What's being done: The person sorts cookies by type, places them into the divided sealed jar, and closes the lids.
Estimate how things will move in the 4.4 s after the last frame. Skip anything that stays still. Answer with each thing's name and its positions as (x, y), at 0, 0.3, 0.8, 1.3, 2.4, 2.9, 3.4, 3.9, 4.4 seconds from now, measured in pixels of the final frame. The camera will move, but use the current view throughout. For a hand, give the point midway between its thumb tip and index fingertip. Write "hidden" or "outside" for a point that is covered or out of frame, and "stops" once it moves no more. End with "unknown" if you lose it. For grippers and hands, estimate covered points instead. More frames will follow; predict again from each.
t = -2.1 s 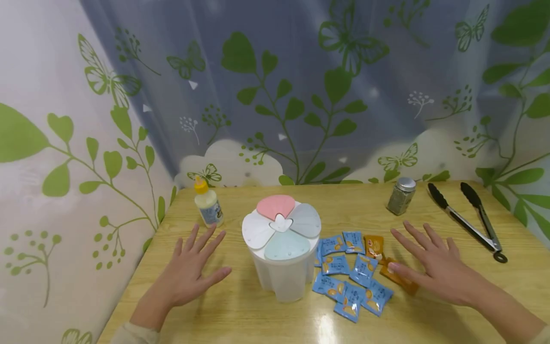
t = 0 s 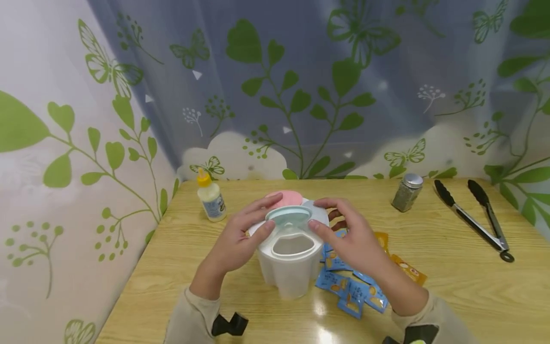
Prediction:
orange cookie packet: (381, 242) (381, 242) (381, 242) (381, 242) (381, 241) (378, 226) (354, 226) (320, 217) (298, 228)
right hand: (311, 212) (326, 213) (351, 220) (366, 225) (372, 231) (374, 213) (355, 212) (328, 204) (309, 221)

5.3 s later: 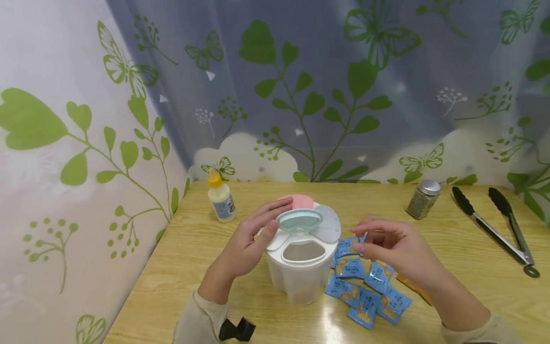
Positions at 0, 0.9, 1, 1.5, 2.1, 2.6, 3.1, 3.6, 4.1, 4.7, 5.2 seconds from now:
orange cookie packet: (414, 289) (414, 289) (414, 289) (418, 285) (417, 284) (417, 278) (395, 271) (370, 269) (345, 253) (304, 234) hidden
right hand: (351, 238) (391, 260) (395, 262) (405, 269) (405, 270) (406, 262) (390, 257) (369, 254) (346, 238) (317, 229) (327, 220)

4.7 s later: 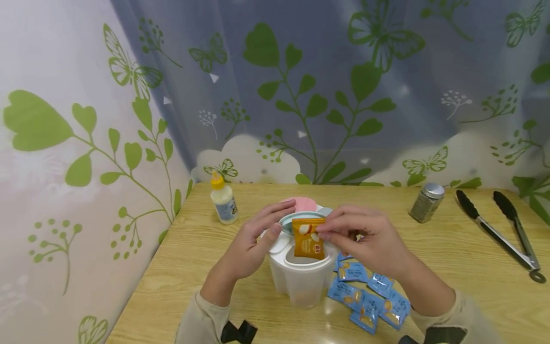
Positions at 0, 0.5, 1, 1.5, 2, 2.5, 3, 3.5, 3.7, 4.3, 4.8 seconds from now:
left hand: (287, 215) (287, 215) (291, 222) (293, 233) (285, 216) (277, 211) (293, 228) (293, 220) (290, 217) unknown
right hand: (320, 232) (330, 223) (324, 215) (319, 226) (322, 230) (326, 225) (325, 228) (326, 221) (327, 219) (357, 223) (365, 235)

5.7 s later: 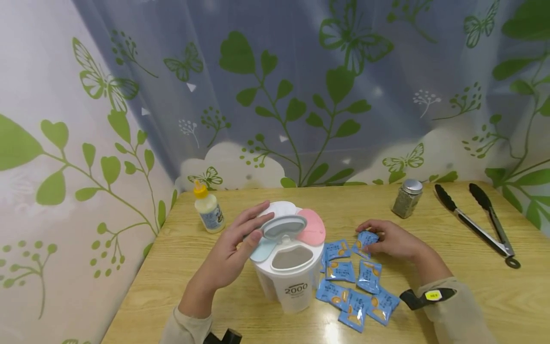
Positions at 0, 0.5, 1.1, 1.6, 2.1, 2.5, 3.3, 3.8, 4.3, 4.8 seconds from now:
blue cookie packet: (365, 244) (363, 234) (354, 235) (328, 227) (290, 263) hidden hidden hidden hidden hidden
right hand: (355, 237) (355, 223) (351, 218) (332, 214) (311, 235) (321, 223) (334, 213) (318, 231) (314, 249) (320, 241)

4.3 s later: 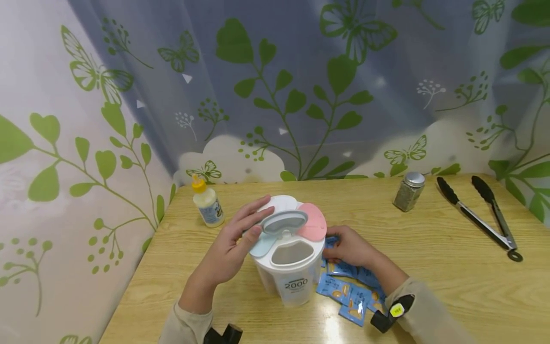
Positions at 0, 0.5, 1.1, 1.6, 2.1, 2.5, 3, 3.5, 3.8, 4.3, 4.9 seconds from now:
blue cookie packet: (327, 248) (331, 248) (341, 232) (352, 220) (314, 236) (307, 238) (304, 241) hidden hidden hidden hidden
right hand: (314, 243) (320, 235) (335, 213) (350, 203) (322, 220) (316, 226) (313, 229) (316, 229) (329, 220) (339, 217) (337, 227)

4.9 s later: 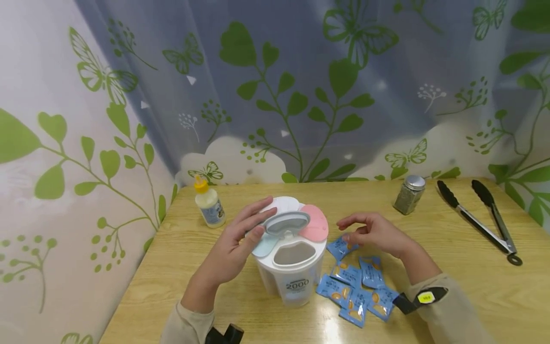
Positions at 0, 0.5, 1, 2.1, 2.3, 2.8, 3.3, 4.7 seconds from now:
blue cookie packet: (342, 247) (342, 248) (347, 243) (344, 241) (346, 239) (347, 236) (347, 232) hidden
right hand: (338, 228) (339, 238) (339, 240) (335, 230) (339, 229) (342, 226) (345, 221) (334, 236)

